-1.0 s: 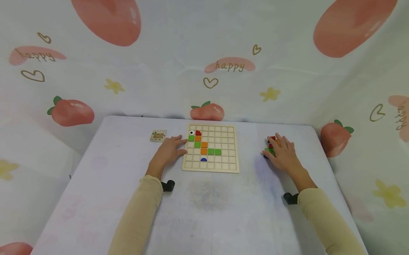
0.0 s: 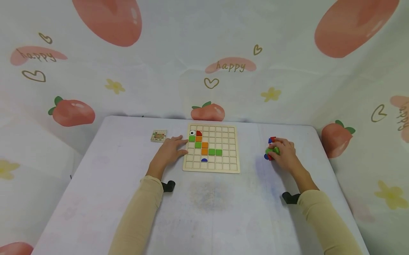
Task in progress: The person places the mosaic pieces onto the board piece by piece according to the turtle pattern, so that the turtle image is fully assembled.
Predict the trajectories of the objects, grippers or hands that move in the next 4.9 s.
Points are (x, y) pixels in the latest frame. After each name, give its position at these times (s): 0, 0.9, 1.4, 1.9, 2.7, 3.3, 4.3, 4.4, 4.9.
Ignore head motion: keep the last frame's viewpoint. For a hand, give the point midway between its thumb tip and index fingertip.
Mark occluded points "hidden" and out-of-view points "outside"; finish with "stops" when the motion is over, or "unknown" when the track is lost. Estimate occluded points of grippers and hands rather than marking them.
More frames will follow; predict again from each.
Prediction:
green square tile: (269, 151) (248, 143) (232, 145) (226, 151) stops
right hand: (269, 151) (247, 143) (230, 147) (224, 152) (224, 152) (230, 144) (258, 150) (260, 151) (264, 156)

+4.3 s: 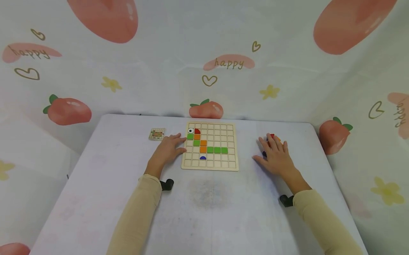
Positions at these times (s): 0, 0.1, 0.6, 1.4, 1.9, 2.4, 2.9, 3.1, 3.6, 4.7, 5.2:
blue semicircle tile: (264, 154) (264, 154) (264, 154) (262, 153) (249, 148) (233, 148) (221, 154) (217, 156) stops
right hand: (257, 147) (258, 149) (262, 154) (262, 154) (247, 148) (231, 149) (217, 157) (215, 159) (214, 161) (240, 144) (264, 137)

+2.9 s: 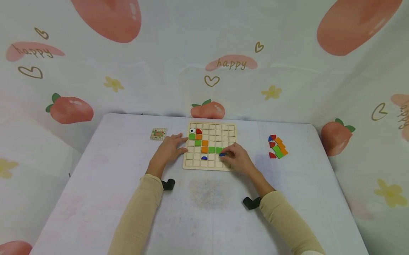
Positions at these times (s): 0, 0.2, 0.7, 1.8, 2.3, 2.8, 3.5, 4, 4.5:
red quarter-circle tile: (273, 137) (273, 137) (273, 137) (273, 137) (273, 137) (273, 138) (272, 137) (264, 136) (245, 139)
right hand: (219, 157) (216, 159) (216, 162) (242, 144) (265, 138) (275, 137) (274, 140) (262, 135) (241, 141)

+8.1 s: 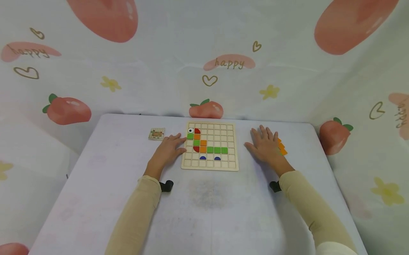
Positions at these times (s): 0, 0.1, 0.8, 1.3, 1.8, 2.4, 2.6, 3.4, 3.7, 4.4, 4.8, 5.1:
blue semicircle tile: (265, 137) (265, 137) (265, 136) (262, 137) (248, 135) (233, 141) (231, 142) stops
right hand: (248, 136) (253, 136) (264, 137) (262, 137) (247, 136) (232, 143) (230, 144) (232, 140) (237, 137) (257, 138) (268, 140) (272, 144)

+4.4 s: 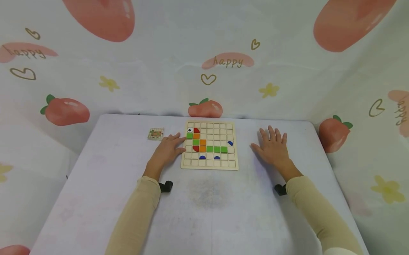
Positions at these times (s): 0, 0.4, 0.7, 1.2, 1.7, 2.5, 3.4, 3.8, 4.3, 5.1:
red quarter-circle tile: (270, 142) (270, 142) (270, 142) (267, 142) (264, 142) (244, 134) (224, 135) stops
right hand: (256, 137) (267, 139) (271, 143) (267, 143) (264, 144) (244, 134) (224, 136) (223, 137) (231, 132) (261, 134)

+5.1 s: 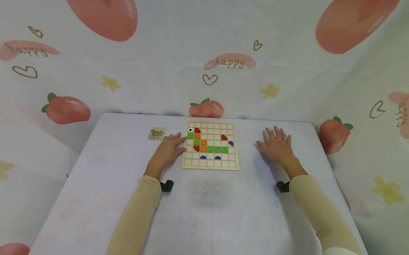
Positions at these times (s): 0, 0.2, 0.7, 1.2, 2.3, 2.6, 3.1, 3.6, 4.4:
orange square tile: (278, 139) (278, 139) (278, 139) (277, 139) (253, 133) (238, 135) (225, 141) stops
right hand: (261, 135) (268, 136) (278, 138) (278, 140) (252, 133) (236, 136) (223, 143) (223, 143) (237, 137)

